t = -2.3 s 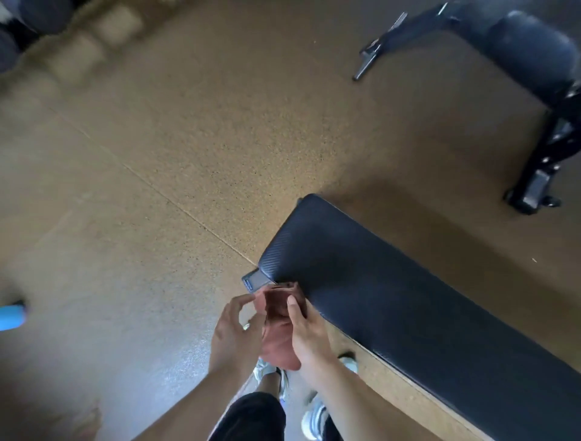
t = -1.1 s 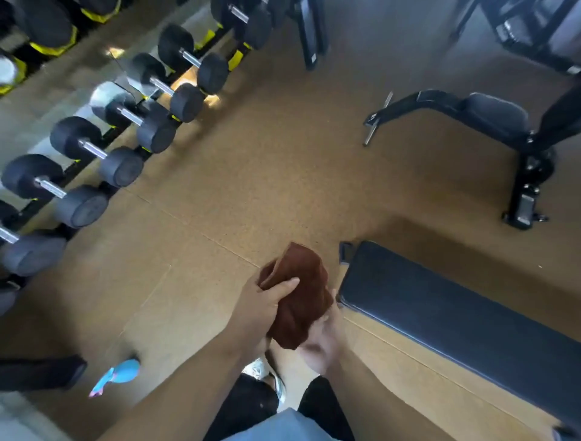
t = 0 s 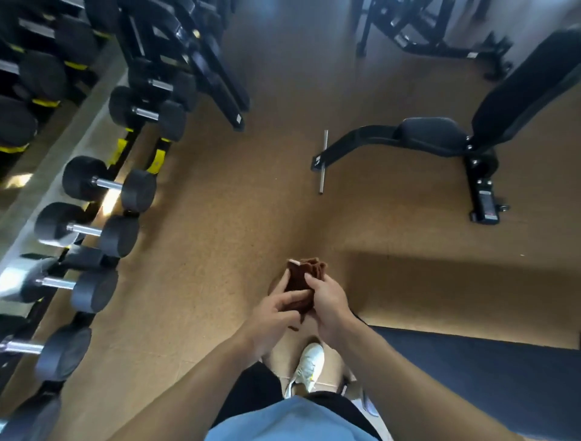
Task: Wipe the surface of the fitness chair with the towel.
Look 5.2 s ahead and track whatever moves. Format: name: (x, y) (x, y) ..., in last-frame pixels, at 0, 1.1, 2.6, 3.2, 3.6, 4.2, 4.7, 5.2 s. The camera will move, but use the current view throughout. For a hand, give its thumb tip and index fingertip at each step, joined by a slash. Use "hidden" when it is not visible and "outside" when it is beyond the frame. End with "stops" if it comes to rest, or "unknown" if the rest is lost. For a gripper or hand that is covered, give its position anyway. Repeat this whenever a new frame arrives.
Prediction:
brown towel: (304, 282) (394, 117) (446, 101) (429, 124) (432, 121) (425, 132) (458, 143) (456, 126)
left hand: (299, 320)/(317, 290) (367, 122)/(365, 117) (415, 103)/(423, 102) (423, 122)/(417, 116) (431, 114)/(423, 124) (418, 137)/(418, 130) (457, 140)/(465, 133) (454, 123)/(458, 119)
right hand: (305, 277)/(295, 272) (413, 102)/(413, 106) (465, 113)/(465, 105) (431, 125)/(444, 125) (437, 114)/(438, 117) (426, 137)/(431, 130) (460, 149)/(455, 156) (458, 124)/(459, 128)

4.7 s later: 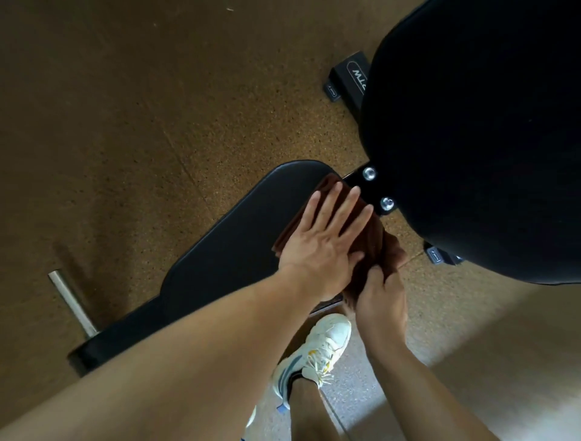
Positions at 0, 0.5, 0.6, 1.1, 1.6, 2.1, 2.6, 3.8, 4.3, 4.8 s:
brown towel: (361, 241) (327, 191) (302, 192) (191, 301) (325, 273) (269, 281) (169, 286) (336, 261) (225, 344) (324, 362)
left hand: (358, 247)/(365, 201) (317, 186)/(321, 151) (290, 181)/(284, 149) (176, 343)/(154, 298) (318, 287)/(320, 233) (264, 317)/(247, 266) (168, 323)/(142, 289) (333, 327)/(328, 261) (197, 423)/(210, 347) (322, 410)/(314, 328)
right hand: (378, 270)/(372, 273) (331, 191)/(336, 181) (304, 186)/(316, 163) (192, 333)/(179, 297) (350, 284)/(366, 250) (280, 294)/(288, 257) (139, 291)/(156, 279) (355, 247)/(385, 231) (247, 340)/(255, 343) (306, 407)/(316, 363)

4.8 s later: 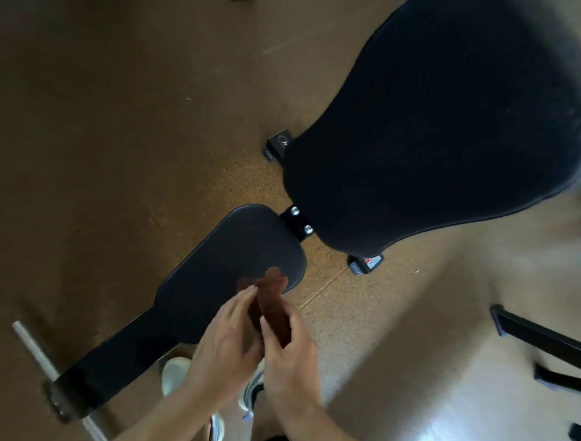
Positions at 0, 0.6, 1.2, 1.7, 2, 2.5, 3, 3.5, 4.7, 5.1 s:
brown towel: (268, 300) outside (427, 77) (386, 96) (381, 122) (362, 192) (520, 157) (387, 228) (355, 231) (302, 200)
left hand: (269, 326)/(262, 287) (568, 200)/(507, 175) (339, 239)/(332, 202) (328, 164)/(324, 126) (319, 184)/(311, 159) (337, 254)/(327, 233) (418, 236)/(400, 202) (366, 292)/(360, 269) (321, 274)/(322, 256) (305, 263)/(304, 243)
right hand: (260, 320)/(264, 299) outside (413, 88)/outside (357, 65)/(381, 27) (347, 81)/(366, 64) (378, 194)/(335, 189) outside/(458, 120) (401, 242)/(366, 223) (379, 254)/(343, 234) (298, 195)/(284, 181)

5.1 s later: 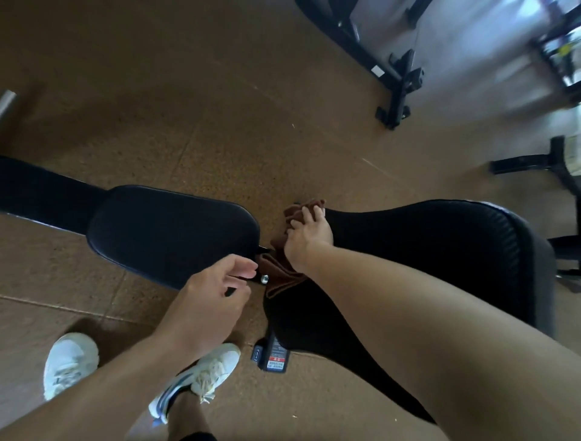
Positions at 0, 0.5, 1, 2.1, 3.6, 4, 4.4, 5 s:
brown towel: (289, 250) (418, 234) (454, 297) (265, 307) (328, 245) (271, 274) (335, 329) (446, 316)
left hand: (244, 283)/(261, 268) (364, 283)/(387, 260) (369, 315)/(383, 302) (246, 301)/(255, 293) (289, 290)/(291, 276) (241, 321)/(246, 309) (267, 375)/(276, 344) (344, 404)/(351, 364)
right hand: (290, 243)/(292, 226) (424, 209)/(445, 208) (448, 292)/(481, 217) (260, 317)/(263, 297) (329, 211)/(336, 217) (261, 296)/(258, 279) (315, 379)/(314, 337) (455, 300)/(450, 237)

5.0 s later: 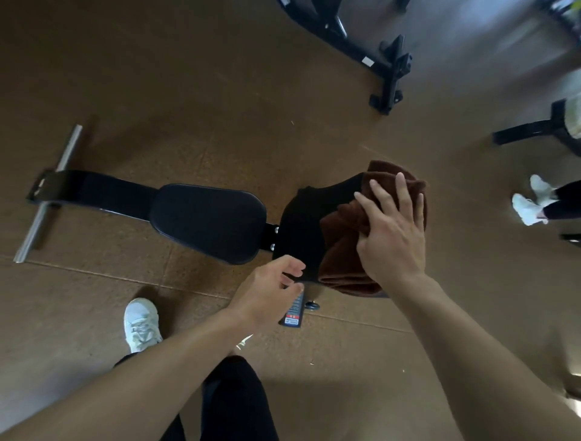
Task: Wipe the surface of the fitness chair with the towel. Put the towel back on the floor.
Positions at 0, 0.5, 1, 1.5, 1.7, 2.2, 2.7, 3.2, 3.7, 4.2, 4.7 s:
brown towel: (359, 236) (368, 254) (96, 316) outside outside hidden hidden hidden hidden hidden hidden
left hand: (301, 282)/(306, 265) (303, 294)/(301, 260) (83, 313)/(45, 331) outside outside unknown
right hand: (362, 227)/(360, 193) (333, 271)/(327, 257) (105, 292)/(107, 229) outside outside unknown

